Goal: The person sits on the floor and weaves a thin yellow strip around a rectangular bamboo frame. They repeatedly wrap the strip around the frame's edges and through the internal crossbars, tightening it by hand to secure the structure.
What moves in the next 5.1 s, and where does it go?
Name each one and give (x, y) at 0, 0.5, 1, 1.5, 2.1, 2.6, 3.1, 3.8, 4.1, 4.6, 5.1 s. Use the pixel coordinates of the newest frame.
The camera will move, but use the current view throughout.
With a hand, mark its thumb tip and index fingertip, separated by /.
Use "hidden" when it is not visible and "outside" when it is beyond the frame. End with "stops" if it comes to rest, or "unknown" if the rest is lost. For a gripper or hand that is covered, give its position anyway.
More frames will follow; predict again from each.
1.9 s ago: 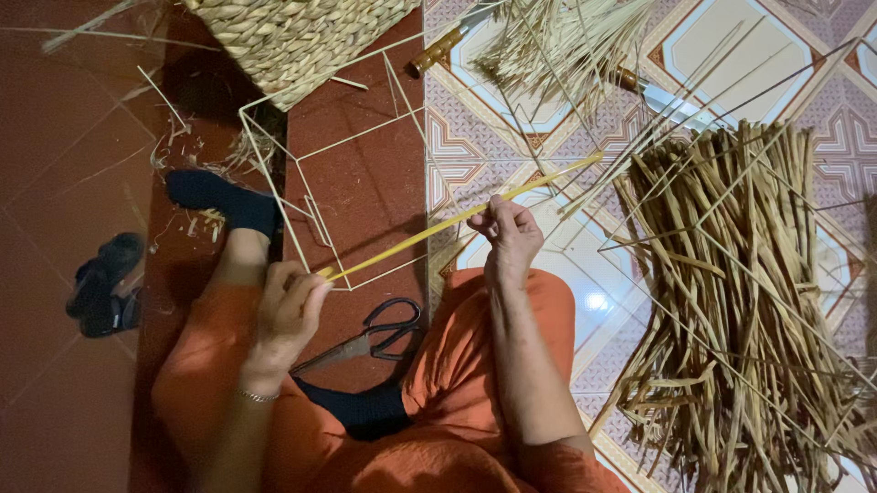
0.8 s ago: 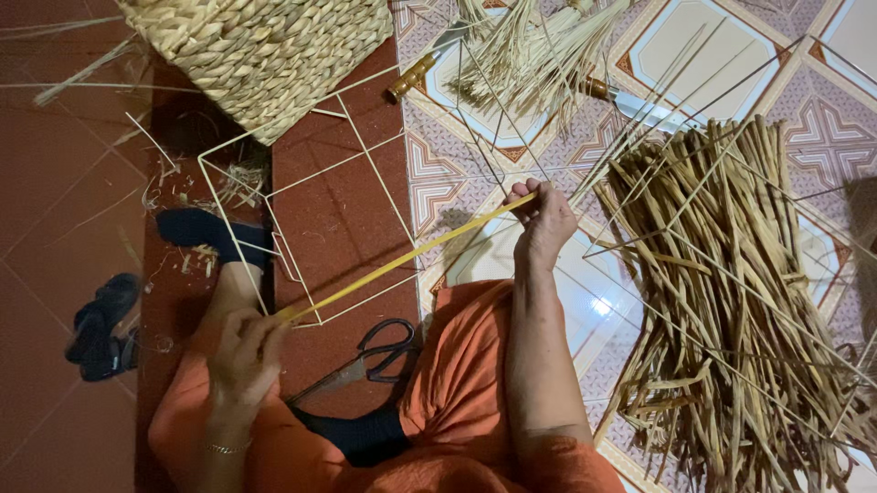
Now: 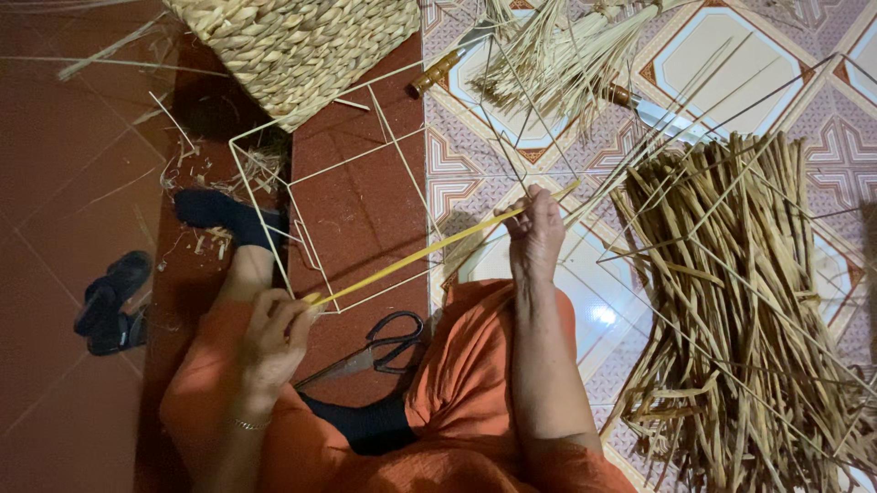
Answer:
rectangular wire basket frame: (403, 168) (400, 167) (401, 168) (415, 160) stops
roll of yellow tape: (297, 310) (294, 305) (295, 308) (334, 314) (343, 308) stops
left hand: (318, 313)/(313, 312) (308, 301)/(302, 300) (313, 306)/(304, 302) (355, 306)/(347, 305) (359, 302)/(352, 300) stops
right hand: (546, 193)/(529, 192) (490, 218)/(486, 223) (472, 228)/(464, 227) (486, 209)/(485, 218) (493, 204)/(491, 207) (492, 203)/(491, 202) (483, 208)/(478, 228) (468, 228)/(457, 221) (469, 228)/(465, 225) (472, 229)/(461, 228) (443, 240)/(442, 223)

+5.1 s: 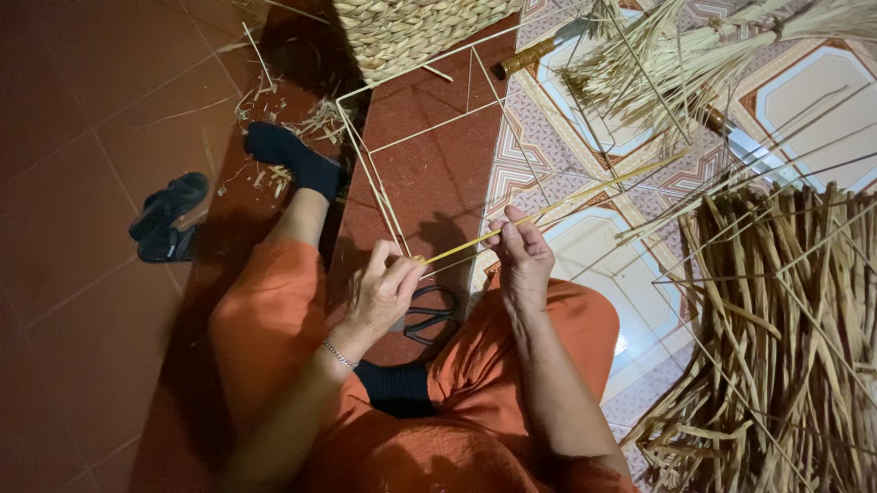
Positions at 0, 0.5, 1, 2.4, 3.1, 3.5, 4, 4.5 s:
rectangular wire basket frame: (503, 138) (503, 137) (504, 136) (502, 146) (508, 149) (504, 146) (499, 139) (482, 136)
roll of yellow tape: (407, 271) (408, 269) (410, 268) (388, 271) (388, 267) (387, 269) (393, 273) (394, 280)
left hand: (423, 267)/(419, 264) (422, 266)/(418, 259) (423, 267)/(419, 265) (409, 267)/(401, 265) (404, 269)/(399, 262) (403, 270)/(398, 262) (408, 271)/(404, 267) (410, 272)/(403, 271)
right hand: (508, 227)/(508, 210) (474, 242)/(480, 219) (455, 251)/(457, 233) (559, 204)/(555, 226) (633, 183)/(626, 190) (674, 174)/(657, 180) (663, 160)/(638, 175) (543, 192)/(544, 210)

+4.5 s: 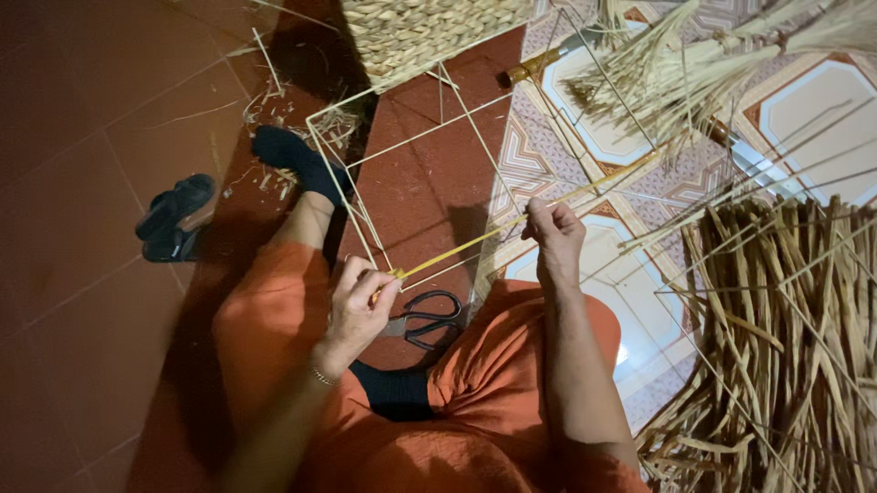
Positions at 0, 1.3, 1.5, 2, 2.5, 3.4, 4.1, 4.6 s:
rectangular wire basket frame: (476, 144) (478, 137) (486, 143) (490, 157) (476, 141) (476, 131) (489, 167) (511, 160)
roll of yellow tape: (382, 288) hidden hidden hidden hidden (451, 291) (472, 290) (465, 283)
left hand: (398, 279)/(391, 279) (473, 274)/(469, 266) (487, 275)/(483, 263) (496, 260)/(491, 263) (486, 287)/(499, 244) (451, 322)/(435, 309) (473, 299)/(474, 288) (460, 278)/(456, 281)
right hand: (537, 201)/(538, 220) (555, 174)/(570, 163) (545, 217)/(542, 221) (431, 316)/(431, 299) (487, 324)/(487, 314) (486, 258)/(479, 266) (550, 287)/(537, 278) (577, 292)/(580, 275)

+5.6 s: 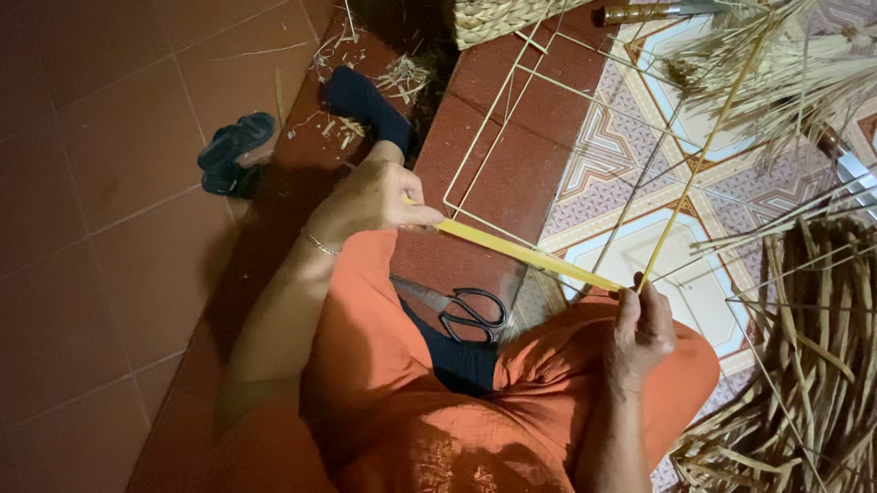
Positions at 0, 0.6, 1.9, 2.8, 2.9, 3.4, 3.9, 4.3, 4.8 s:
rectangular wire basket frame: (603, 141) (604, 136) (603, 145) (544, 152) (543, 134) (540, 89) (559, 54) (545, 93) (540, 104)
roll of yellow tape: (414, 211) (424, 190) (477, 246) (449, 288) (439, 276) (436, 221) (457, 177) (447, 229) (435, 240)
left hand: (435, 226)/(409, 217) (444, 199)/(434, 179) (492, 248)/(481, 247) (465, 294)/(457, 291) (456, 276)/(449, 271) (454, 220)/(443, 220) (475, 176)/(457, 180) (468, 229)/(451, 228) (472, 244)/(465, 239)
right hand: (631, 293)/(640, 278) (632, 289)/(639, 275) (682, 282)/(686, 267) (665, 278)/(659, 268) (651, 268)/(644, 257) (646, 214)/(639, 205) (664, 174)/(658, 167) (659, 214)/(649, 212) (659, 225)/(682, 225)

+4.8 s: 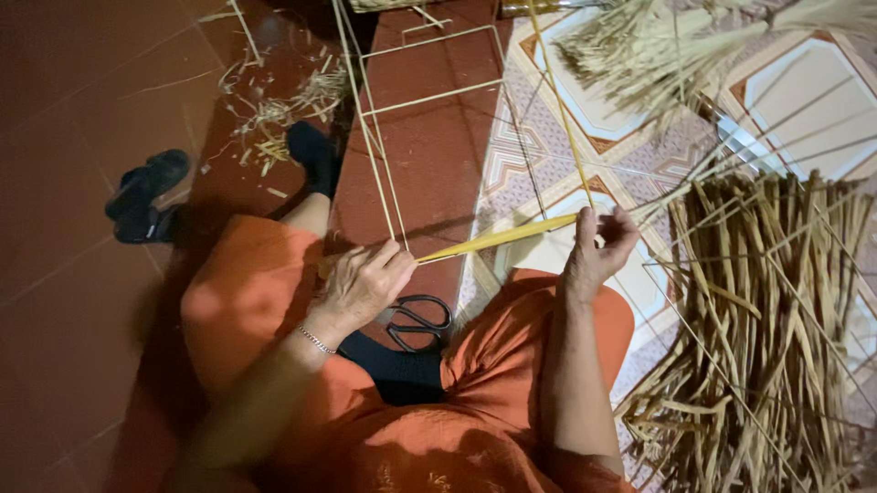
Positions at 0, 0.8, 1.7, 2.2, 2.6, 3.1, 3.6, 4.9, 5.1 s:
roll of yellow tape: (373, 270) (384, 270) (383, 273) (382, 271) (385, 271) (383, 270) (383, 271) (390, 270) (391, 269)
right hand: (590, 215)/(611, 212) (552, 220)/(547, 213) (551, 221)/(546, 212) (580, 208)/(578, 204) (579, 207)/(569, 213) (537, 222)/(534, 214) (518, 236)/(517, 234) (477, 247)/(464, 243) (441, 261)/(431, 253)

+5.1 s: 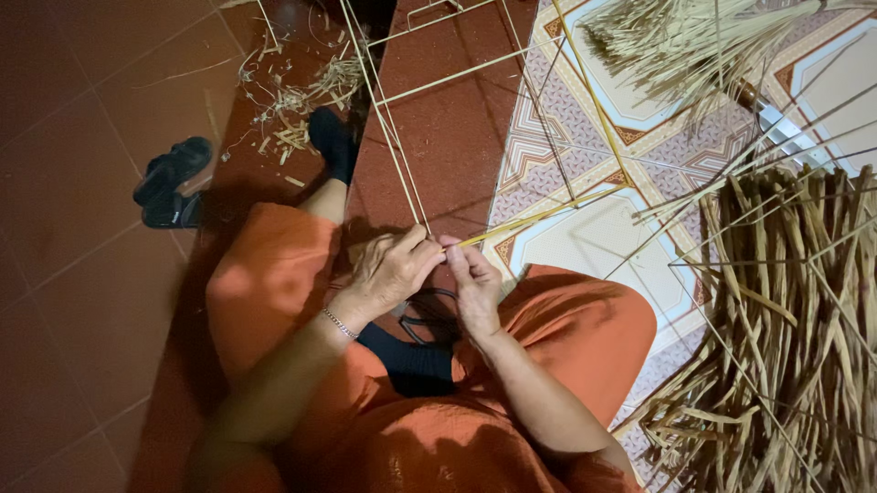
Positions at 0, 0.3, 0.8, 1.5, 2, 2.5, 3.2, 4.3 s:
rectangular wire basket frame: (474, 96) (473, 96) (470, 97) (467, 93) (458, 102) (455, 106) (454, 102) (448, 101)
roll of yellow tape: (404, 255) (408, 257) (411, 259) (405, 259) (394, 267) (387, 271) (389, 269) (463, 270)
left hand: (440, 256)/(429, 253) (445, 259)/(439, 255) (446, 261)/(441, 260) (439, 255)/(433, 256) (429, 263)/(425, 261) (423, 269)/(418, 264) (430, 269)/(423, 268) (462, 283)/(455, 230)
right hand: (456, 248)/(446, 240) (473, 243)/(459, 234) (516, 226)/(498, 222) (449, 251)/(435, 250) (534, 213)/(522, 212) (599, 196)/(587, 192) (548, 210)/(538, 212) (502, 239)/(493, 247)

